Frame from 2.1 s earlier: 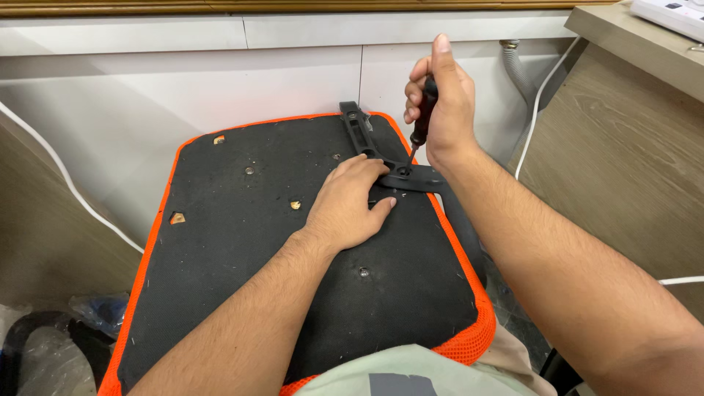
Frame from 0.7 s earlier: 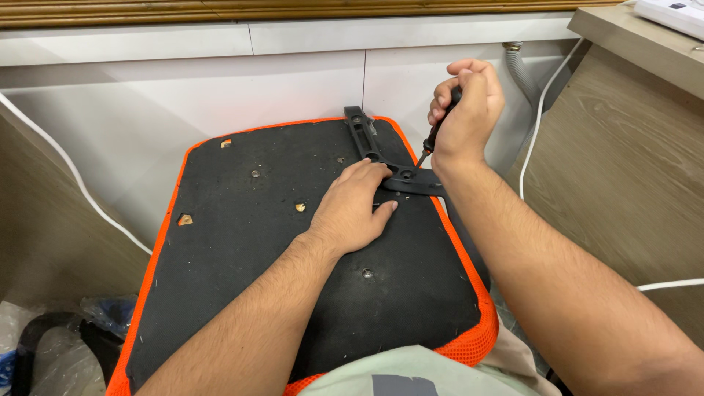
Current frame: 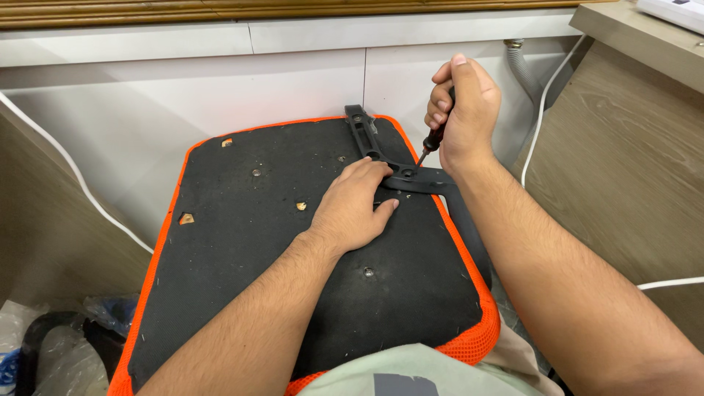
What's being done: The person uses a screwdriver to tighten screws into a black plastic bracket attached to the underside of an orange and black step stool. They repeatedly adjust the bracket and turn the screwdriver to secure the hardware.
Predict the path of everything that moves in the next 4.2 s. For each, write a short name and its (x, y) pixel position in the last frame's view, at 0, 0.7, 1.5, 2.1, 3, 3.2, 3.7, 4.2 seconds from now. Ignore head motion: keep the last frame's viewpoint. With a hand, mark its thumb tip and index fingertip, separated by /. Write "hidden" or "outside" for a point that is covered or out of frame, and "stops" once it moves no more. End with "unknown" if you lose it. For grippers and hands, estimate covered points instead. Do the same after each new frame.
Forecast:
left hand: (395, 204)/(388, 171) (394, 205)/(389, 172) (394, 204)/(389, 172) (395, 204)/(389, 171) (395, 205)/(389, 171) (396, 204)/(390, 171) (383, 195)/(374, 166) (390, 199)/(381, 180)
right hand: (460, 58)/(443, 84) (448, 74)/(436, 90) (456, 66)/(437, 97) (460, 66)/(443, 96) (492, 63)/(456, 84) (483, 57)/(458, 82) (470, 68)/(459, 90) (479, 64)/(448, 91)

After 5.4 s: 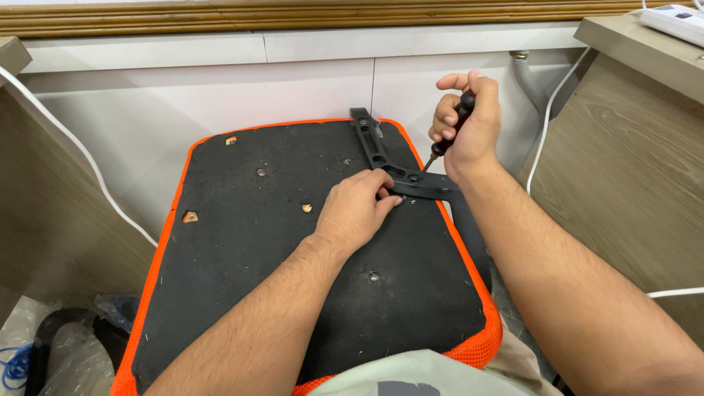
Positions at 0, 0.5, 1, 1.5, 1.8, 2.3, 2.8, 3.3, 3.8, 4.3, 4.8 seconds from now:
left hand: (400, 201)/(390, 190) (398, 204)/(390, 190) (402, 209)/(390, 191) (402, 209)/(391, 191) (399, 207)/(391, 184) (398, 207)/(392, 178) stops
right hand: (478, 72)/(446, 88) (475, 58)/(453, 83) (464, 64)/(463, 79) (463, 58)/(451, 97) (459, 61)/(455, 87) (467, 71)/(442, 107) (466, 70)/(438, 107) (471, 75)/(451, 91) (482, 70)/(462, 89) (488, 70)/(462, 89) (506, 76)/(455, 97)

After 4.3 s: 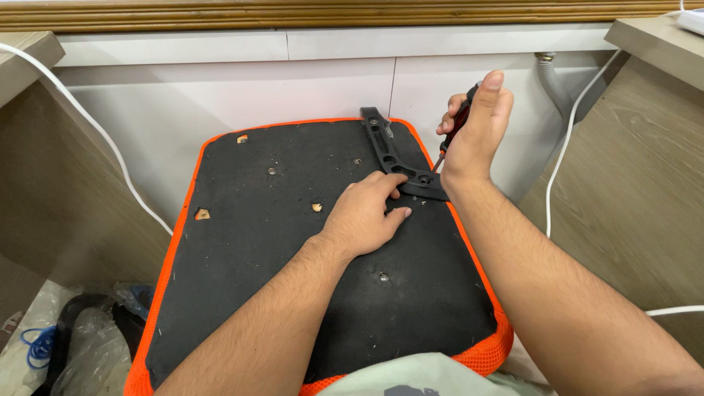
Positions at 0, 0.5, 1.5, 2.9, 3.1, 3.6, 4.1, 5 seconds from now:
left hand: (405, 213)/(404, 180) (405, 213)/(403, 180) (406, 214)/(403, 184) (388, 206)/(386, 186) (384, 201)/(384, 188) (387, 204)/(386, 188) (391, 206)/(391, 192) (392, 209)/(392, 190)
right hand: (502, 76)/(476, 95) (521, 83)/(468, 103) (502, 78)/(467, 99) (503, 80)/(479, 97) (510, 80)/(473, 97) (496, 77)/(477, 95) (481, 69)/(466, 98) (502, 74)/(469, 97)

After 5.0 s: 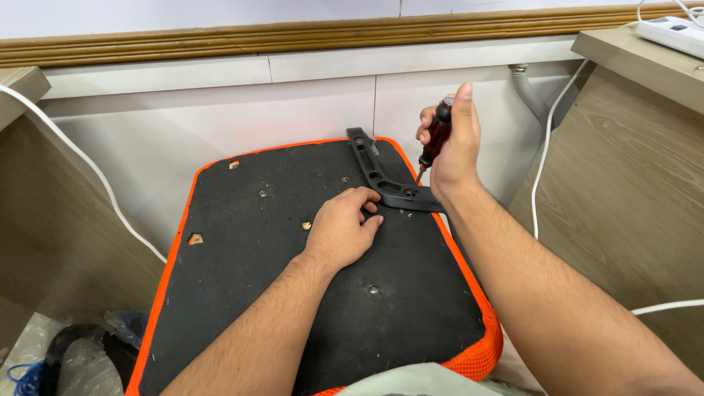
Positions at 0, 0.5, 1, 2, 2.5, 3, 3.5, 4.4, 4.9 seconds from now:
left hand: (378, 221)/(377, 202) (378, 221)/(377, 203) (375, 218)/(379, 184) (394, 233)/(393, 199) (393, 231)/(393, 198) (391, 230)/(392, 197) (393, 231)/(392, 198) (391, 224)/(387, 193) (393, 225)/(390, 194)
right hand: (473, 88)/(445, 110) (471, 88)/(447, 112) (453, 84)/(438, 105) (461, 87)/(437, 109) (469, 78)/(433, 108) (451, 91)/(438, 110) (442, 96)/(428, 115) (430, 85)/(419, 107) (443, 90)/(432, 109)

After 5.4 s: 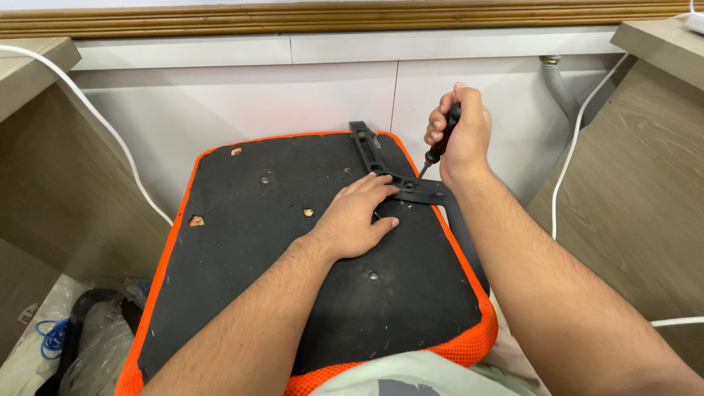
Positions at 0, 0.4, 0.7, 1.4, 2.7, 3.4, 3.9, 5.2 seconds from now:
right hand: (461, 86)/(450, 110) (477, 81)/(450, 107) (471, 83)/(444, 108) (480, 85)/(448, 105) (459, 86)/(442, 106) (460, 88)/(447, 104) (476, 81)/(451, 107) (451, 75)/(437, 99)

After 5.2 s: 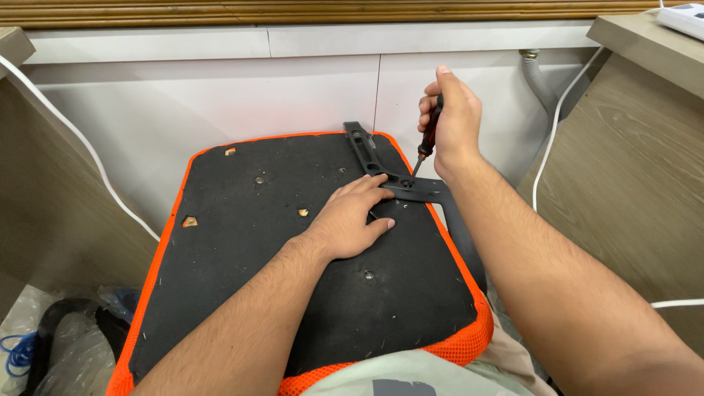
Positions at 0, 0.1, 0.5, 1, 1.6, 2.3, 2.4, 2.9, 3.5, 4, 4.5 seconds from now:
right hand: (446, 70)/(432, 95) (457, 67)/(440, 93) (433, 83)/(425, 109) (417, 87)/(410, 114) (426, 81)/(413, 107) (454, 79)/(440, 105) (458, 81)/(448, 105) (467, 81)/(447, 101) (470, 87)/(441, 99) (424, 125)/(438, 121) (418, 140)/(423, 137)

